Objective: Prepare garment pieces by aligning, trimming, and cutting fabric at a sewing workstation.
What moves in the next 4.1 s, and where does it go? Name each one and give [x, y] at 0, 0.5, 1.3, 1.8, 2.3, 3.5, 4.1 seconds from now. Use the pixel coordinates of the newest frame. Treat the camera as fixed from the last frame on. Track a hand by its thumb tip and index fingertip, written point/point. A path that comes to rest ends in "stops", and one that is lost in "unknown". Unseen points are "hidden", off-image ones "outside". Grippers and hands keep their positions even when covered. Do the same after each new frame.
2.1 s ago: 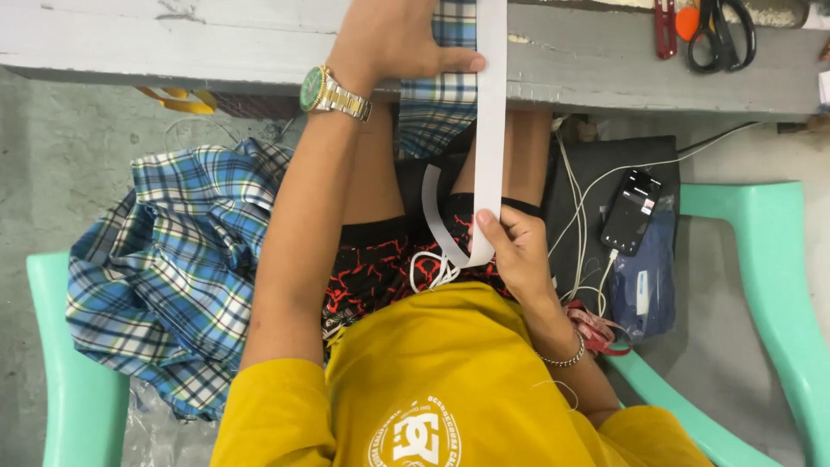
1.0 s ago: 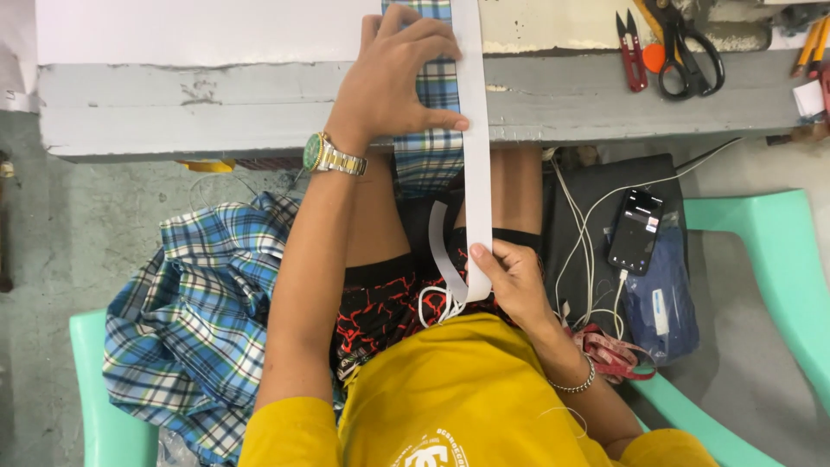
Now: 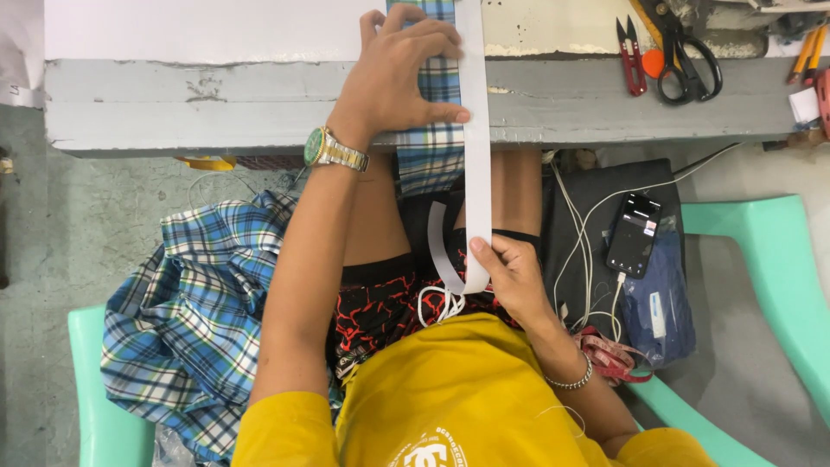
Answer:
long white fabric tape: [477, 145] [468, 150] [477, 166] stops
blue plaid fabric strip: [437, 93] [429, 121] [434, 123] [433, 119] [435, 116] stops
left hand: [470, 127]/[454, 65] [458, 101]/[449, 61] [466, 152]/[450, 68] [469, 143]/[450, 70] [471, 145]/[452, 77] stops
right hand: [474, 240]/[485, 274] [462, 236]/[488, 268] [476, 231]/[494, 264] [474, 232]/[494, 265] [471, 231]/[489, 264] [472, 233]/[480, 263] [481, 189]/[470, 197]

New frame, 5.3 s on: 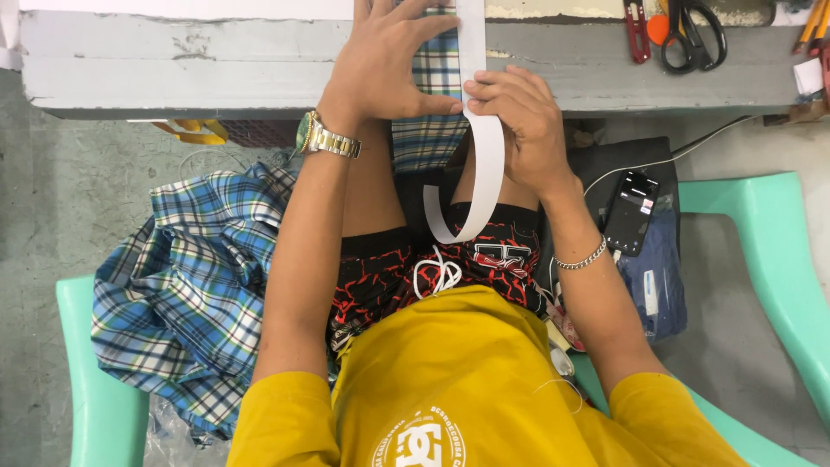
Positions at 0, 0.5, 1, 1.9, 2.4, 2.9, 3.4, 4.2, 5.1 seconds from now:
blue plaid fabric strip: [436, 78] [437, 73] [437, 72] [441, 64] [454, 68] [451, 71] stops
left hand: [466, 111]/[455, 20] [473, 91]/[454, 26] [472, 91]/[455, 25] [478, 98]/[461, 19] stops
right hand: [475, 110]/[468, 112] [473, 112]/[469, 111] [471, 106]/[467, 109] [524, 137]/[507, 122] [674, 211]/[660, 198] [672, 215]/[657, 203] [651, 219]/[660, 202] [630, 228]/[664, 193] [647, 219]/[648, 208]

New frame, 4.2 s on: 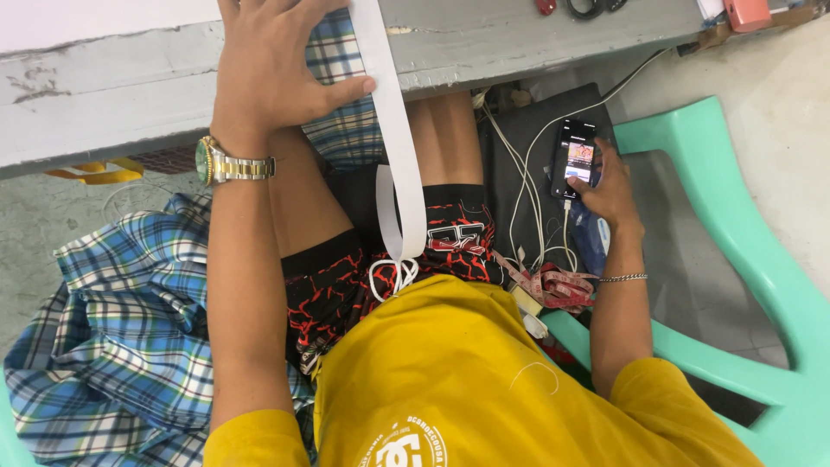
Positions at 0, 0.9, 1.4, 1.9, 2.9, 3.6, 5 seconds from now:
long white fabric tape: [393, 119] [393, 116] [390, 115] [393, 110] [402, 115] [396, 104] [390, 96]
blue plaid fabric strip: [336, 66] [337, 63] [333, 61] [333, 63] [335, 54] [319, 23] outside
left hand: [380, 84]/outside [381, 82]/[345, 0] [379, 85]/outside [376, 78]/[342, 5] [374, 88]/[348, 15] [369, 84]/[356, 23] [371, 70]/[353, 22]
right hand: [571, 181]/[596, 140] [585, 169]/[584, 158] [432, 130]/[416, 95] [399, 96]/[380, 102] [402, 99]/[387, 108] [394, 87]/[385, 99] [405, 74]/[379, 89]

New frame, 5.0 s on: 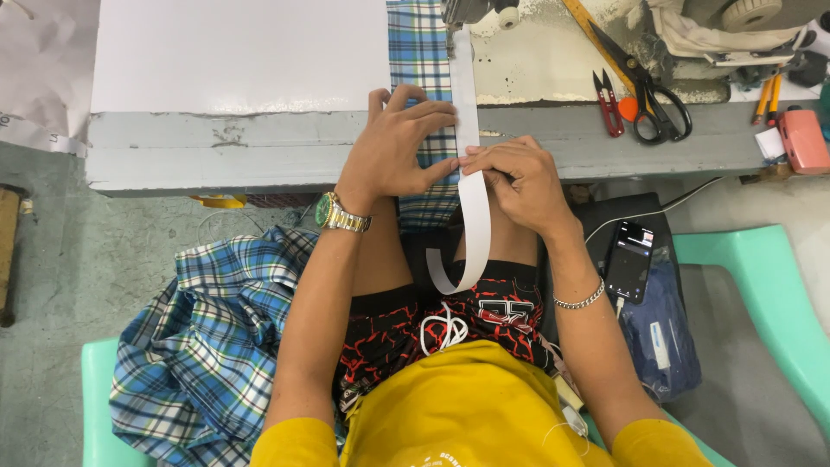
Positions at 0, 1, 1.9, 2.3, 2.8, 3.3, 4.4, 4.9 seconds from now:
long white fabric tape: [472, 182] [470, 175] [468, 159] [476, 149] [472, 149] [469, 149] [491, 147] [475, 153]
blue plaid fabric strip: [425, 99] [424, 88] stops
right hand: [486, 167]/[464, 175] [488, 159]/[460, 160] [485, 138]/[460, 137] [480, 138]/[459, 132] [484, 139]/[458, 138] [478, 140]/[458, 140] [484, 135]/[472, 132] [480, 144]/[461, 147]

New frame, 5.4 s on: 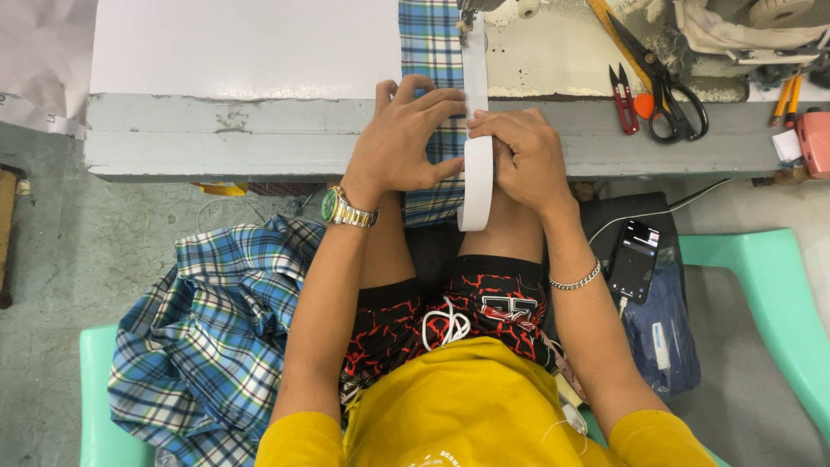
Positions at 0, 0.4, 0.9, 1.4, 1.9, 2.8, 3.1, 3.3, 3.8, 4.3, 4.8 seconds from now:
long white fabric tape: [479, 144] [479, 144] [476, 139] [490, 137] [485, 142] [481, 140] [480, 140] [478, 139] [478, 139] [480, 130] [499, 133]
right hand: [493, 134]/[470, 139] [495, 133]/[471, 139] [493, 131]/[467, 132] [492, 135]/[471, 127] [480, 139]/[472, 136] [481, 129]/[471, 139] [488, 131]/[469, 137] [490, 129]/[470, 138] [493, 128]/[470, 138] [490, 129]/[470, 122] [498, 125]/[484, 115]

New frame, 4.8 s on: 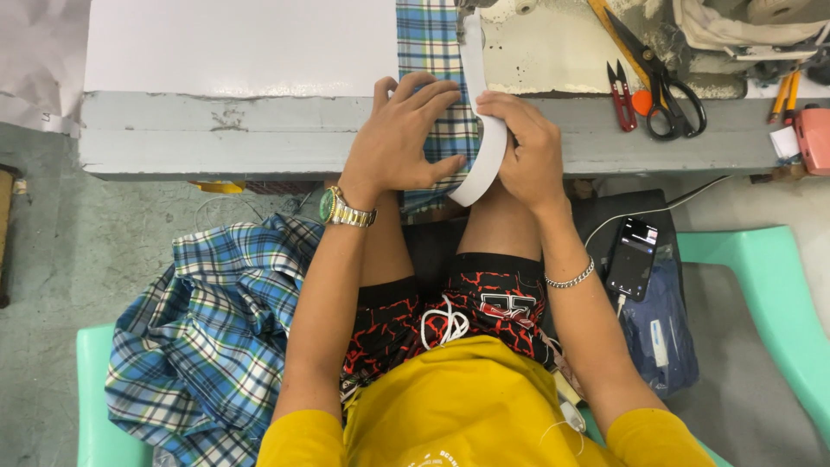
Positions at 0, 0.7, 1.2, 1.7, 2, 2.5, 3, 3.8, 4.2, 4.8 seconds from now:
long white fabric tape: [493, 127] [480, 138] [481, 131] [482, 125] [470, 126] [468, 128] [464, 128] [457, 123] stops
blue plaid fabric strip: [432, 65] [423, 53] [419, 46] [414, 51] [409, 50] [411, 52] [411, 53] [411, 51] [412, 53] [418, 71]
left hand: [465, 162]/[455, 94] [456, 158]/[456, 105] [464, 149]/[457, 98] [450, 148]/[446, 92] [440, 146]/[438, 86] [440, 148]/[440, 92] [449, 149]/[450, 109] [440, 148]/[439, 108] [444, 142]/[441, 102] [415, 81]/[397, 94]
right hand: [492, 119]/[478, 109] [481, 121]/[464, 127] [466, 118]/[460, 119] [462, 116]/[458, 117] [460, 121]/[450, 110] [467, 122]/[452, 112] [465, 124]/[453, 113] [465, 117]/[443, 108] [466, 127]/[444, 106] [458, 135]/[448, 119]

